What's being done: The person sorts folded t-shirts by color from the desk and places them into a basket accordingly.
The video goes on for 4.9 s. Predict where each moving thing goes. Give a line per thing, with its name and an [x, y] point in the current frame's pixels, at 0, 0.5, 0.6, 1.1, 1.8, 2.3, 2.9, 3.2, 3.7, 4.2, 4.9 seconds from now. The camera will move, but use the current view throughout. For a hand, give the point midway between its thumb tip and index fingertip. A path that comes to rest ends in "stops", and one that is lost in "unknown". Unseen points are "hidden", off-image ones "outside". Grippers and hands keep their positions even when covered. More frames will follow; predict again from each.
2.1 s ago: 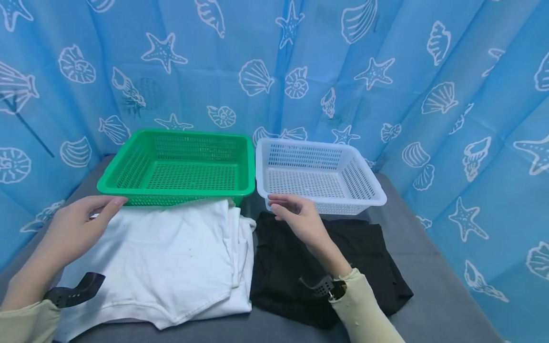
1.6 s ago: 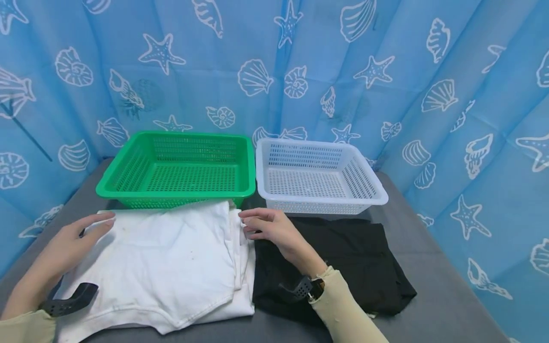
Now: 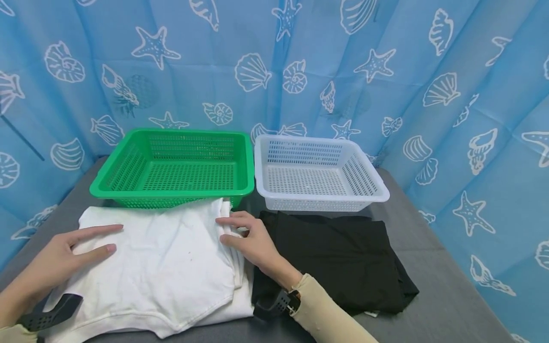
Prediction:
white folded t-shirt: [153, 267] [151, 268] [151, 268] [150, 266] [149, 265] [137, 265] [138, 265] [141, 265] [140, 265] [151, 234] [172, 195]
left hand: [124, 235] [124, 235] [124, 235] [121, 235] [119, 231] [98, 226] [104, 226] [109, 225] [105, 227] [99, 210] [128, 174]
right hand: [224, 230] [214, 237] [209, 241] [218, 244] [220, 239] [219, 244] [223, 256] [219, 249] [211, 244] [231, 220] [249, 176]

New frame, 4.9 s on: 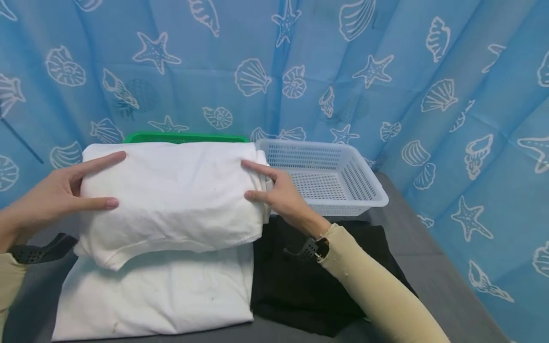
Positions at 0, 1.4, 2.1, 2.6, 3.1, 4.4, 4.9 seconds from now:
white folded t-shirt: [172, 198] [188, 175] stops
white folded t-shirt with small stains: [161, 288] [161, 288] [161, 288] [161, 288] [161, 288] [162, 270] [165, 269]
left hand: [128, 177] [147, 138] [140, 199] [122, 226] [118, 233] [119, 235] [129, 242]
right hand: [249, 179] [242, 158] [246, 216] [245, 224] [237, 232] [226, 249] [231, 241]

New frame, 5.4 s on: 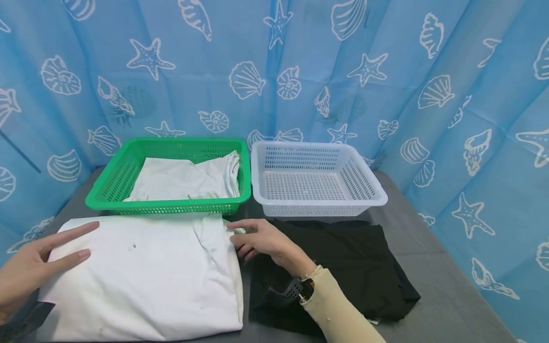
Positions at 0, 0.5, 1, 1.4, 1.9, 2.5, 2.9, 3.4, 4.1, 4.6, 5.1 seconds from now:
white folded t-shirt with small stains: [146, 277] [152, 280] [152, 275] [150, 277] [153, 278] [161, 279] [162, 278] [162, 280] [166, 278] [165, 277] [163, 273]
left hand: [100, 235] [122, 246] [120, 236] [116, 238] [122, 238] [125, 244] [130, 249] [131, 252] [136, 252] [136, 251] [125, 248]
right hand: [234, 235] [220, 244] [219, 246] [206, 252] [199, 246] [228, 246] [226, 246] [219, 242] [222, 237] [221, 253] [223, 246]

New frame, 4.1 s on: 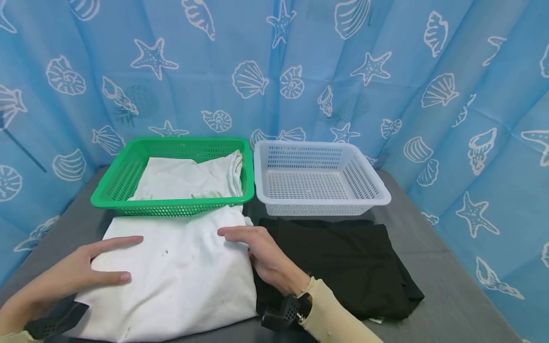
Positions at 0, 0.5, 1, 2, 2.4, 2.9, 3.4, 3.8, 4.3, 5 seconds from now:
white folded t-shirt with small stains: [170, 276] [169, 276] [167, 272] [157, 261] [164, 267] [182, 254] [189, 255] [188, 257] [188, 214] [191, 157]
left hand: [141, 251] [140, 250] [130, 247] [110, 241] [127, 246] [151, 241] [163, 242] [153, 238] [139, 203] [154, 136]
right hand: [225, 236] [225, 252] [226, 245] [226, 235] [218, 240] [231, 227] [243, 225] [250, 225] [259, 196] [246, 153]

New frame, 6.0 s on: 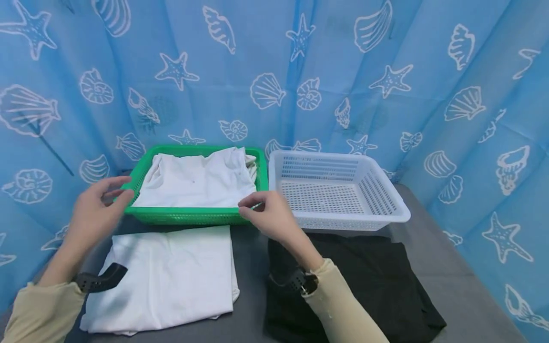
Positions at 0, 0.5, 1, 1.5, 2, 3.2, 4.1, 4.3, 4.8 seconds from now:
white folded t-shirt: [166, 279] [166, 279] [166, 279] [162, 299] [174, 298] [182, 288] [185, 274] [188, 268] [191, 256]
left hand: [138, 183] [138, 234] [134, 244] [157, 250] [164, 248] [168, 247] [157, 231] [157, 231] [158, 224]
right hand: [244, 209] [235, 237] [235, 238] [219, 255] [219, 257] [226, 253] [234, 233] [237, 230] [242, 221]

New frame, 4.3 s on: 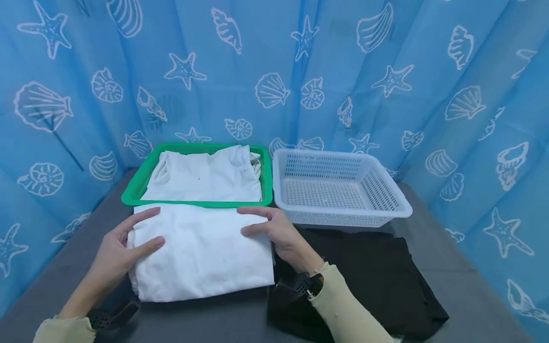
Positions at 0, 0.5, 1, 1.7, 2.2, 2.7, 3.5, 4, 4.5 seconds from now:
white folded t-shirt: [201, 252] [204, 240] [205, 196] [206, 165] [205, 176] stops
left hand: [166, 223] [167, 216] [170, 177] [181, 140] [168, 147] [210, 168] [291, 252] [303, 260] [313, 270]
right hand: [243, 223] [249, 214] [251, 180] [251, 155] [266, 155] [307, 175] [418, 256] [411, 267] [399, 274]

